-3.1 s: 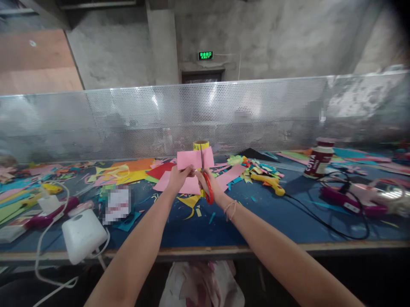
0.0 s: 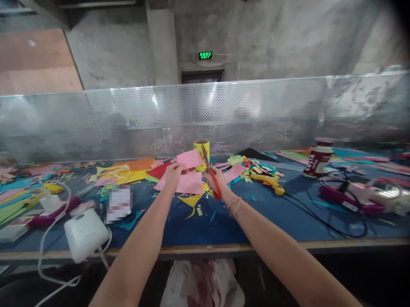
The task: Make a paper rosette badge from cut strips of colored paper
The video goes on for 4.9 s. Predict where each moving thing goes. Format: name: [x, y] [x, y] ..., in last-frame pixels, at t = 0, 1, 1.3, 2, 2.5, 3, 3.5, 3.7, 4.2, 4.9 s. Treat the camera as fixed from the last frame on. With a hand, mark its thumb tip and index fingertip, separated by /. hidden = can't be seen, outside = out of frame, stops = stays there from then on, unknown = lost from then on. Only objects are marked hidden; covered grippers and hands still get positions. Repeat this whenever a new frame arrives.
red-handled scissors: hidden [203, 180] [203, 179] [203, 179] [204, 179] [206, 178] [207, 176] [208, 176] [244, 167] [235, 169]
short pink paper strip: [190, 159] [190, 154] [192, 155] [192, 156] [194, 159] [196, 162] [197, 163] [196, 164] [194, 183] [198, 189]
long pink paper strip: [232, 174] [232, 174] [232, 174] [232, 174] [232, 174] [232, 174] [232, 174] [232, 174] [232, 174] [224, 177]
left hand: [185, 165]/[185, 168] [187, 161]/[187, 162] [188, 162]/[188, 163] [190, 163]/[189, 165] [191, 165]/[192, 163] [194, 167]/[193, 170] [195, 169]/[194, 172] [195, 170]/[193, 172] [193, 185]/[189, 184] [203, 195]/[201, 186]

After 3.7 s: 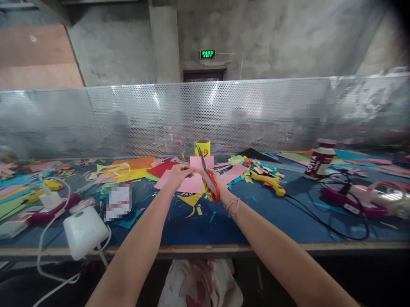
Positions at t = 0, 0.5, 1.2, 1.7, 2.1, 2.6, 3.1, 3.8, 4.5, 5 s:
red-handled scissors: [208, 176] [245, 167] [235, 169] [238, 162] [241, 159] [252, 158] [264, 158] [235, 162] [233, 164] [230, 166]
short pink paper strip: [197, 163] [194, 182] [197, 189] hidden hidden hidden hidden hidden hidden hidden
long pink paper strip: [231, 174] [231, 174] [225, 177] [227, 166] [228, 158] [242, 161] [250, 151] [217, 164] [205, 165] [204, 158]
left hand: [195, 169]/[193, 171] [193, 185]/[189, 183] [203, 195]/[201, 186] [215, 197]/[217, 182] [214, 191]/[211, 193] [204, 182]/[204, 184] [202, 176]/[202, 177] [203, 179]/[201, 179] [185, 170]/[186, 164] [202, 170]/[200, 170]
right hand: [198, 169]/[202, 176] [237, 163]/[240, 167] [234, 175]/[240, 169] [234, 169]/[238, 165] [232, 160]/[240, 157] [249, 163]/[254, 157] [252, 154]/[261, 153] [219, 163]/[231, 161] [220, 164]/[230, 162] [215, 164]/[227, 163]

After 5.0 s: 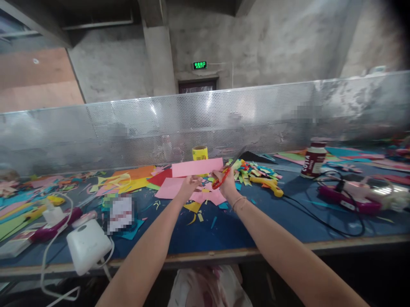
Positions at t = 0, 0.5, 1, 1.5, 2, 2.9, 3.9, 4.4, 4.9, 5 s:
red-handled scissors: [227, 171] [216, 178] [205, 185] [203, 184] [203, 184] [202, 185] [202, 184] [203, 183] stops
long pink paper strip: [197, 167] [176, 170] [170, 167] [178, 169] [179, 169] [179, 168] [178, 169] [182, 170] stops
left hand: [201, 176]/[199, 177] [184, 170]/[187, 174] [179, 167]/[181, 169] [187, 169]/[191, 172] [188, 170]/[192, 174] [188, 169]/[192, 173] [188, 170]/[191, 175] [191, 172]/[194, 177] stops

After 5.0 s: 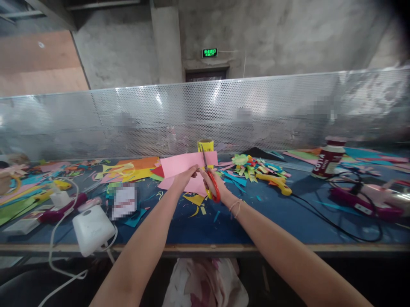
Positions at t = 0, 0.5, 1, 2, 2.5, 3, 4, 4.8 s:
red-handled scissors: [209, 175] [210, 175] [212, 174] [226, 165] [209, 176] [207, 177] [207, 177] [209, 175]
long pink paper strip: [187, 163] [188, 164] [184, 164] [195, 160] [177, 150] [192, 155] [192, 156] [195, 157]
left hand: [196, 166]/[199, 172] [196, 166]/[198, 175] [198, 166]/[201, 171] [193, 163]/[192, 164] [180, 156]/[178, 154] [191, 161]/[192, 161] [193, 161]/[193, 161] [198, 163]/[198, 165]
right hand: [200, 172]/[203, 176] [200, 173]/[204, 176] [203, 168]/[206, 174] [214, 162]/[220, 163] [196, 177]/[203, 176] [196, 176]/[200, 176] [195, 175]/[202, 178] [197, 172]/[202, 175]

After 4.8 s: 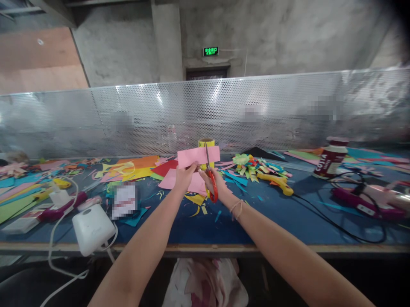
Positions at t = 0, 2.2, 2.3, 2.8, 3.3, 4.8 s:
long pink paper strip: [197, 156] [201, 156] [196, 155] [189, 149] [196, 153] [196, 153]
left hand: [199, 162]/[199, 164] [191, 160]/[191, 162] [191, 161]/[190, 160] [186, 157]/[184, 156] [193, 160]/[192, 158] [194, 160]/[192, 159]
right hand: [198, 171]/[204, 174] [208, 166]/[211, 171] [208, 166]/[211, 171] [197, 177]/[204, 177] [200, 172]/[203, 175] [197, 174]/[202, 178]

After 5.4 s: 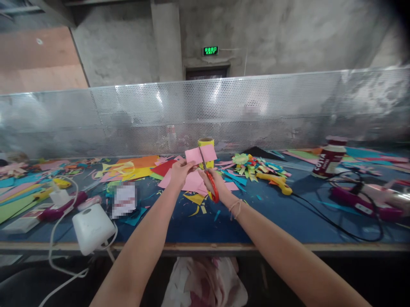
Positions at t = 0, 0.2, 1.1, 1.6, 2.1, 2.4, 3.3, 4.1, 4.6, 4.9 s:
red-handled scissors: [209, 175] [210, 175] hidden hidden [249, 182] [256, 183] stops
long pink paper strip: [197, 155] [199, 157] [201, 160] [196, 162] [197, 170] [199, 172] stops
left hand: [196, 162]/[195, 161] [198, 163]/[196, 162] [201, 166]/[199, 167] [196, 165]/[194, 164] [195, 171]/[193, 172] [198, 173]/[195, 173] [196, 169]/[195, 169] [202, 172]/[198, 168] stops

